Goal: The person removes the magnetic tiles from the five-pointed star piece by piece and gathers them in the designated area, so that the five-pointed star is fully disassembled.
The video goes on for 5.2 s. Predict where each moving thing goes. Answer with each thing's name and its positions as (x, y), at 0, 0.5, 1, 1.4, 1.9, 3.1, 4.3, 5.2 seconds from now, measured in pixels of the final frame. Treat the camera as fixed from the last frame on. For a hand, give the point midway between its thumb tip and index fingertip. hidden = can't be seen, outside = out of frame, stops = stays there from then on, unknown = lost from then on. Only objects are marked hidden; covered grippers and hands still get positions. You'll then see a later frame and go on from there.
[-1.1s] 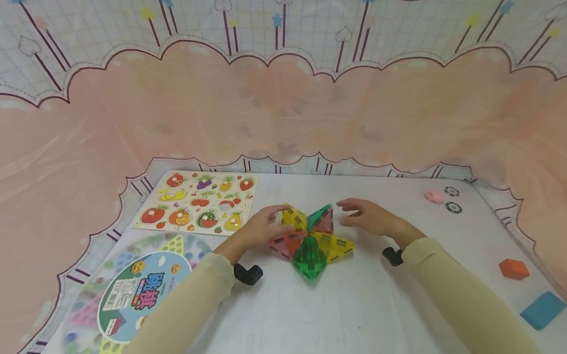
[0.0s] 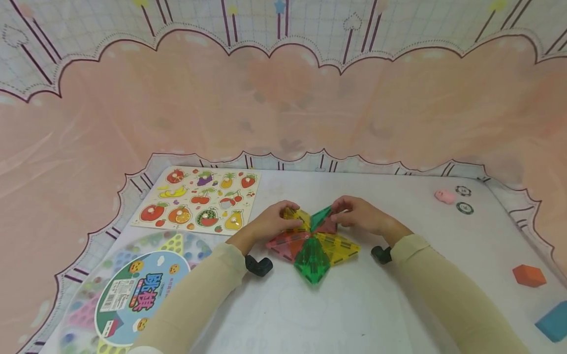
pink triangular magnetic tile: (327, 225) (329, 225) (330, 223) (331, 223) (333, 222) (417, 225) (434, 223) (434, 223)
right hand: (325, 213) (327, 217) (330, 217) (333, 217) (336, 216) (412, 210) (424, 211) (362, 210)

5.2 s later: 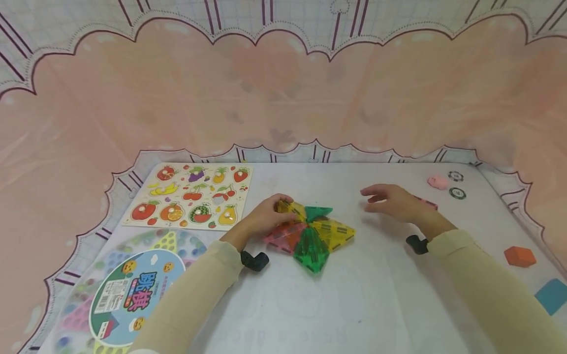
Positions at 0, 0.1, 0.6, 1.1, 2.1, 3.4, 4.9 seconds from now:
teal-green triangular magnetic tile: (315, 212) (315, 212) (315, 213) (314, 212) (323, 203) (414, 205) (402, 209)
right hand: (356, 200) (343, 202) (314, 210) (308, 210) (318, 203) (406, 200) (384, 204)

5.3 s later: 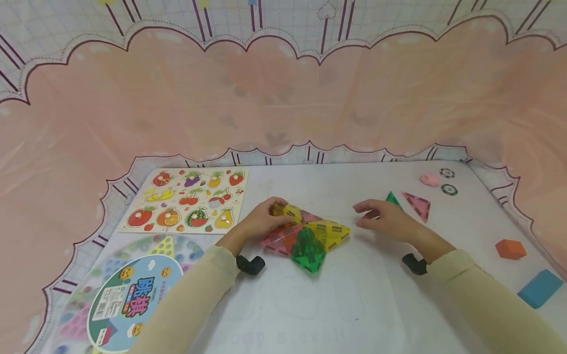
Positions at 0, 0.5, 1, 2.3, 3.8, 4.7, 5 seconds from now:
yellow triangular magnetic tile: (332, 230) (332, 230) (329, 229) (336, 224) (435, 238) (437, 233) (436, 233)
right hand: (349, 216) (335, 225) (331, 227) (343, 216) (444, 244) (436, 233) (434, 232)

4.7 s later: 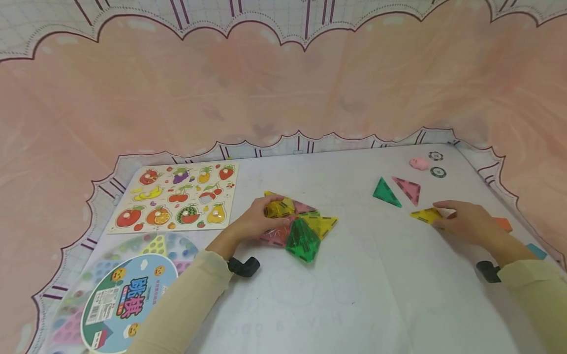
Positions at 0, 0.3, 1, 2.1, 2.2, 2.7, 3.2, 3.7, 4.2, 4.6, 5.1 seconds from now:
yellow triangular magnetic tile: (427, 216) (426, 217) (427, 214) (440, 216) stops
yellow triangular magnetic tile: (323, 226) (323, 226) (323, 226) (323, 226) (323, 226) (322, 226) (325, 225) (336, 230) (382, 234) (415, 231) (421, 227)
right hand: (426, 216) (424, 215) (425, 215) (365, 210) (350, 214) (318, 222) (319, 225) (337, 230) (383, 237) (413, 235) (421, 231)

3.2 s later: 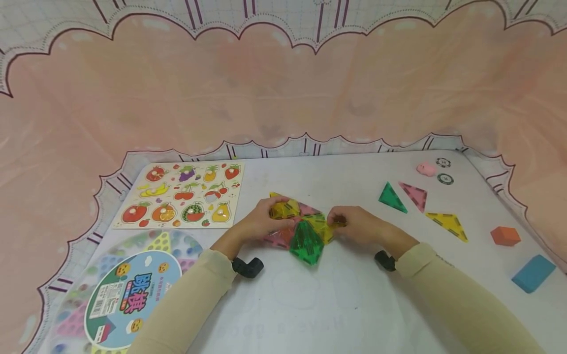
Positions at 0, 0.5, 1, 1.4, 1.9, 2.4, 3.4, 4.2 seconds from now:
yellow triangular magnetic tile: (330, 228) (341, 234) (388, 239) (421, 237) (427, 233) stops
right hand: (324, 228) (342, 233) (388, 242) (419, 242) (427, 238) (430, 233) (359, 230) (312, 248)

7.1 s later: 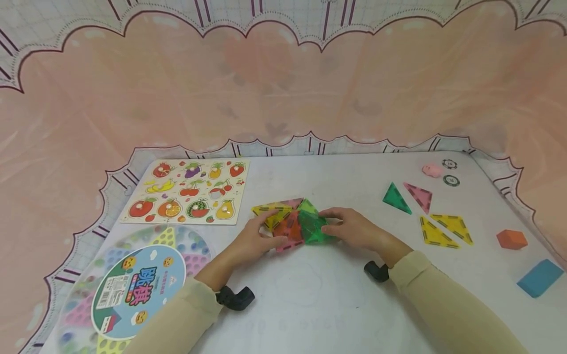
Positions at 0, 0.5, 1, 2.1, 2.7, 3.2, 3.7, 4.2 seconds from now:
green triangular magnetic tile: (315, 226) (316, 227) (320, 228) (393, 230) (390, 217) (397, 223) stops
right hand: (313, 222) (311, 220) (315, 222) (382, 225) (377, 211) (319, 233) (308, 235) (310, 238)

